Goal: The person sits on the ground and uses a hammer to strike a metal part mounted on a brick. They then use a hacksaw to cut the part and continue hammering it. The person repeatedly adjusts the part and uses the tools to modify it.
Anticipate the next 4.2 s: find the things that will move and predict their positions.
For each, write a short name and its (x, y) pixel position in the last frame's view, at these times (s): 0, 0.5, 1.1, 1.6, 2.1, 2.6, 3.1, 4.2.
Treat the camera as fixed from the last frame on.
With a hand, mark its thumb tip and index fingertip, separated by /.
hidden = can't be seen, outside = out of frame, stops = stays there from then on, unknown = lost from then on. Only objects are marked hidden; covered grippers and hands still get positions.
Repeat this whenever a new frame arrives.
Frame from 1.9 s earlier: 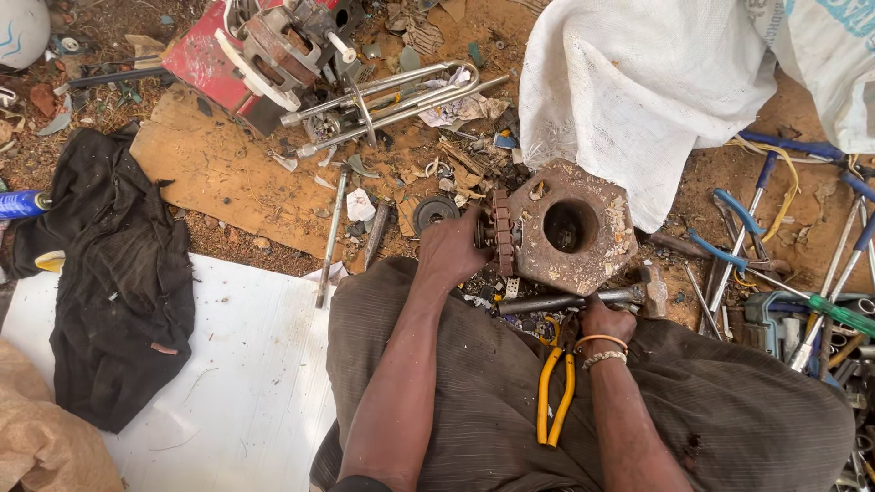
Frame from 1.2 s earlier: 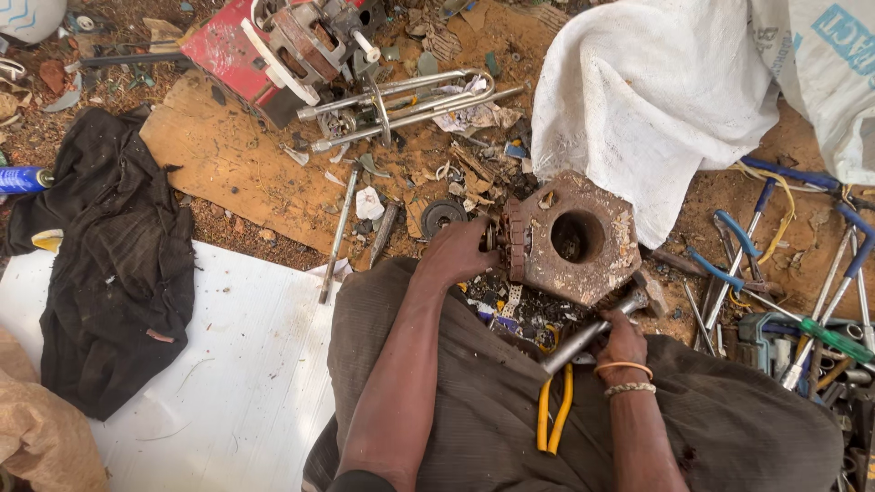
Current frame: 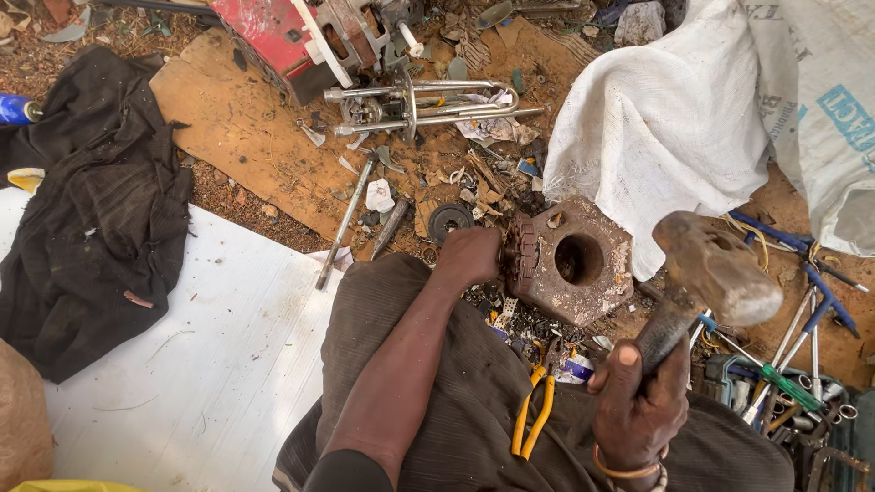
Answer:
steel-handled hammer: (680, 312) (788, 365) (628, 333) (558, 322) (562, 317) (712, 384) (737, 389) (603, 338)
round slotted metal motor stator: (522, 256) (514, 263) (511, 268) (508, 270) (508, 261) stops
right hand: (624, 348)/(661, 318) (733, 381)/(782, 346) (618, 376)/(609, 379) (555, 347)/(556, 363) (574, 342)/(577, 347) (692, 370)/(720, 315) (781, 371)/(760, 359) (571, 374)/(577, 375)

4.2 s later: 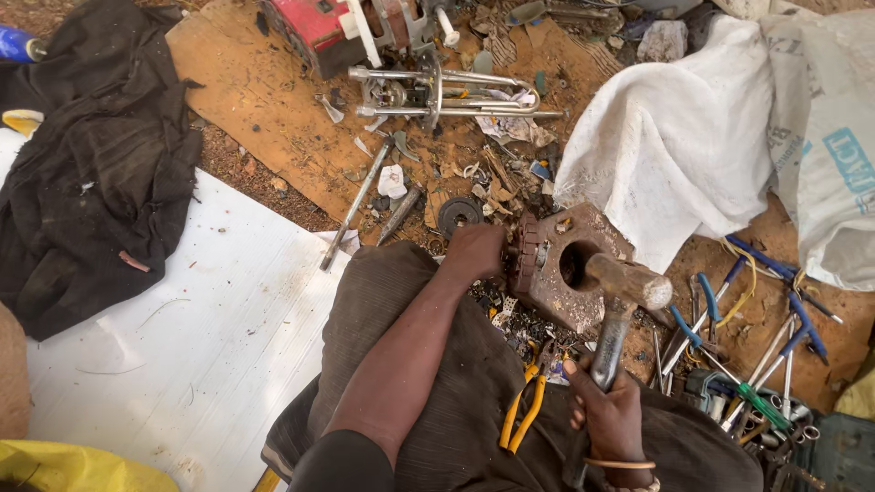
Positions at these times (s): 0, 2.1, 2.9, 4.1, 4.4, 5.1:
steel-handled hammer: (611, 342) hidden (595, 400) (595, 400) (595, 400) (614, 383)
round slotted metal motor stator: (525, 254) (530, 259) (559, 253) (533, 247) (561, 247) (555, 258)
left hand: (492, 269)/(494, 250) (494, 269)/(493, 266) (545, 250)/(530, 208) (544, 241)/(529, 217) (542, 297)/(565, 219) (558, 301)/(549, 211)

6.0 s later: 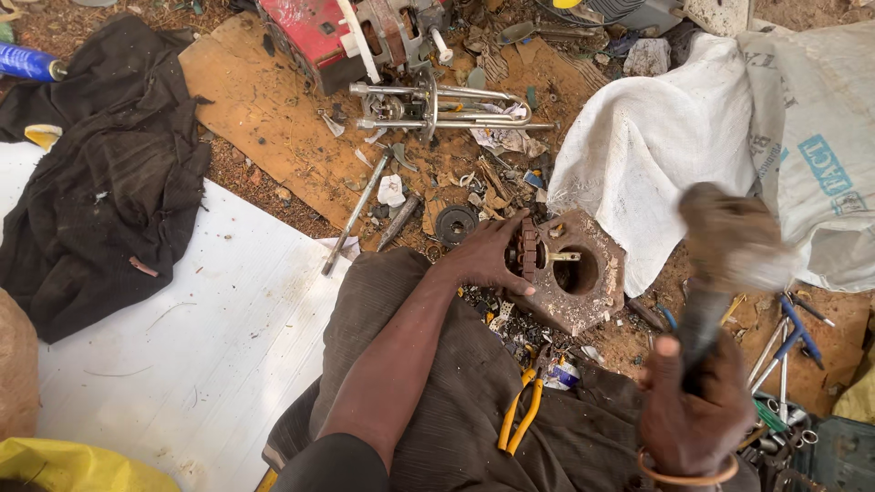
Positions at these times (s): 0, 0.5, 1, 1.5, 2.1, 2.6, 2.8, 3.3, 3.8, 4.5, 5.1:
steel-handled hammer: (704, 312) (610, 310) (574, 315) (582, 301) (570, 305) (660, 317) (594, 312) (575, 317) (613, 309) (578, 318) (574, 319)
right hand: (674, 338)/(684, 326) (608, 337)/(604, 352) (574, 337)/(577, 347) (599, 322)/(608, 324) (584, 316)/(588, 329) (621, 327)/(610, 312) (596, 351)/(593, 368) (564, 343)/(572, 353) (596, 339)/(604, 342) (557, 347)/(567, 358) (553, 352)/(563, 359)

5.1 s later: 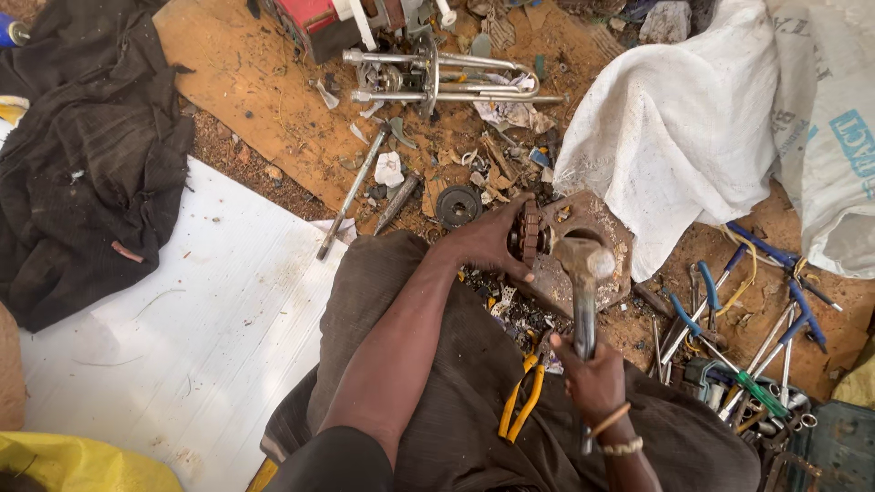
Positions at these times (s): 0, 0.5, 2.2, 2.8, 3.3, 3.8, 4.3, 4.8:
steel-handled hammer: (585, 317) (597, 345) (594, 310) (596, 364) (629, 375) (626, 373) (618, 373) (613, 377)
round slotted metal motor stator: (528, 234) (530, 230) (532, 221) (543, 255) (625, 281) (646, 270) (630, 277) (630, 277)
left hand: (524, 284)/(528, 195) (525, 279)/(528, 190) (530, 269)/(524, 184) (556, 316)/(551, 218) (617, 334)/(654, 243) (648, 274)/(660, 241) (575, 253)/(561, 241) (626, 280)/(612, 268)
right hand: (559, 346)/(569, 353) (598, 335)/(637, 311) (561, 326)/(575, 315) (578, 374)/(573, 373) (615, 363)/(614, 366) (619, 361)/(615, 366) (616, 361)/(607, 361) (609, 366)/(598, 363)

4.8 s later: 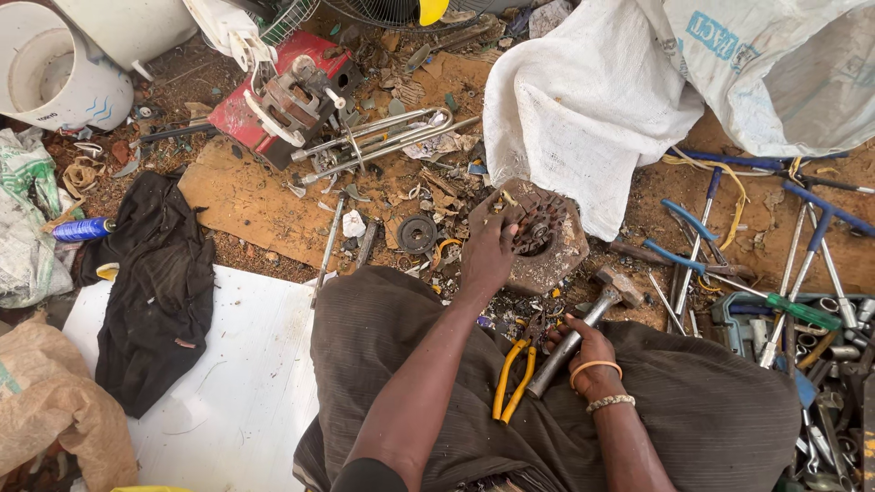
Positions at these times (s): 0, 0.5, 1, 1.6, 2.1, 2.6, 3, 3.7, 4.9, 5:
rusty hacksaw: hidden hidden hidden outside outside (852, 405) (613, 267) (570, 236) (545, 175) (551, 192)
left hand: (515, 226)/(510, 222) (515, 209)/(505, 211) (482, 233)/(474, 223) (488, 316)/(468, 315) (493, 278)/(484, 273) (553, 278)/(541, 200) (544, 275)/(533, 193) (513, 212)/(507, 194) (515, 204)/(509, 183) (516, 203)/(507, 181)
right hand: (570, 316)/(566, 318) (568, 311)/(569, 315) (568, 310)/(579, 316) (790, 416)/(806, 407) unknown

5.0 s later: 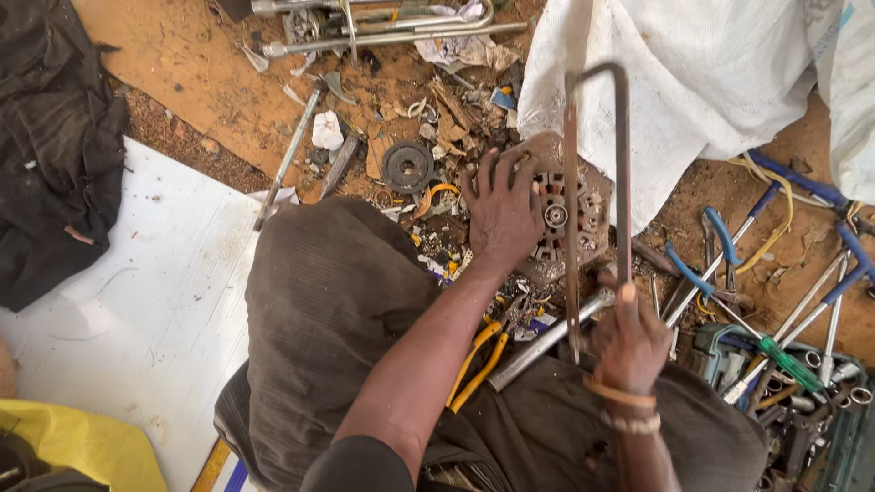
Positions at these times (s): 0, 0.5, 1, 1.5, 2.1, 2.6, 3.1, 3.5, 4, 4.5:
rusty hacksaw: (597, 212) (594, 212) (640, 209) (588, 274) (584, 189) (603, 194) (620, 179) (585, 267) (576, 277) (578, 193)
left hand: (537, 193)/(536, 160) (537, 196)/(535, 165) (533, 202)/(527, 175) (532, 204)/(527, 174) (533, 194)/(527, 166) (535, 190)/(530, 156) (529, 193)/(525, 160) (531, 195)/(525, 164) (526, 200)/(527, 165) (522, 191)/(528, 152)
right hand: (628, 295)/(600, 282) (630, 292)/(604, 283) (666, 312)/(638, 299) (613, 363)/(594, 349) (611, 278)/(593, 272) (640, 279)/(618, 275) (646, 283)/(620, 272) (608, 360)/(586, 346) (594, 369)/(576, 350) (603, 272)/(579, 271)

